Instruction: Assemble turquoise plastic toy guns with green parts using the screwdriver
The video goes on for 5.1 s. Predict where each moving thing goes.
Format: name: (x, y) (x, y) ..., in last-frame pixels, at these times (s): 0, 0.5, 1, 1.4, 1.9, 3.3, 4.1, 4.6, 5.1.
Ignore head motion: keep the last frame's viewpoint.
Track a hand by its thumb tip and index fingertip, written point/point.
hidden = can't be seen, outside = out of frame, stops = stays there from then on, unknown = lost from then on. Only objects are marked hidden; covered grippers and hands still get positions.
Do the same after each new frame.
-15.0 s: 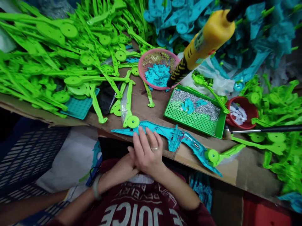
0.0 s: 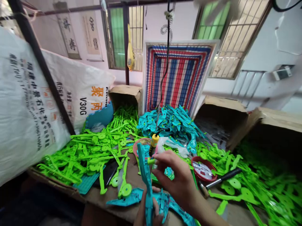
turquoise toy cover shell with green pegs: (148, 191) (153, 196) (153, 194) (145, 194) (105, 151) (114, 162) (114, 163) (113, 209) (159, 175)
right hand: (155, 167)/(152, 159) (153, 169)/(152, 173) (151, 161)/(155, 171) (152, 165)/(152, 158) (143, 213)/(139, 199) outside (159, 199)/(156, 185) (140, 191)/(120, 187) (173, 184)/(163, 170)

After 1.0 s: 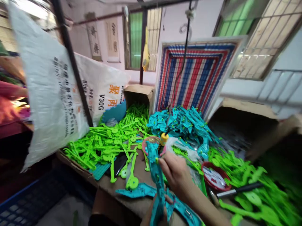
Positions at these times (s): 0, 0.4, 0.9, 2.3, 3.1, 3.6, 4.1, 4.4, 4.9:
turquoise toy cover shell with green pegs: (159, 191) (152, 192) (118, 143) (125, 155) (125, 156) (121, 198) (166, 176) (164, 190) (162, 194)
right hand: (160, 159)/(163, 170) (161, 163)/(161, 157) (149, 209)/(145, 194) outside/(143, 221) (165, 199)/(163, 185) (147, 186)/(129, 178) (180, 188)/(171, 172) (175, 192)/(163, 177) (173, 195)/(161, 181)

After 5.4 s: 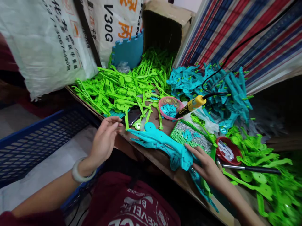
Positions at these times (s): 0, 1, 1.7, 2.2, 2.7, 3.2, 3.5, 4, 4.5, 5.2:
turquoise toy cover shell with green pegs: (181, 154) (177, 156) (174, 162) (174, 163) (176, 167) (190, 175) (194, 174) (177, 174) (178, 171) (178, 171)
green toy arm with clear blade: (227, 190) (227, 190) hidden hidden (220, 197) (215, 193) (216, 193) (214, 194) (217, 196) (227, 183)
left hand: (121, 123)/(122, 119) (124, 136)/(121, 126) (169, 178)/(178, 171) (176, 185)/(188, 171) (189, 197)/(204, 184) (186, 194)/(206, 192) (192, 202)/(206, 195) (188, 207)/(196, 207) (171, 194)/(183, 188) (168, 182)/(176, 181)
right hand: (192, 160)/(185, 144) (187, 164)/(179, 148) (180, 169)/(183, 162) (207, 178)/(208, 173) (209, 210)/(207, 199) (207, 211)/(203, 202) (213, 209)/(207, 201) (209, 209)/(204, 198) (219, 219)/(216, 204) (207, 147)/(209, 135)

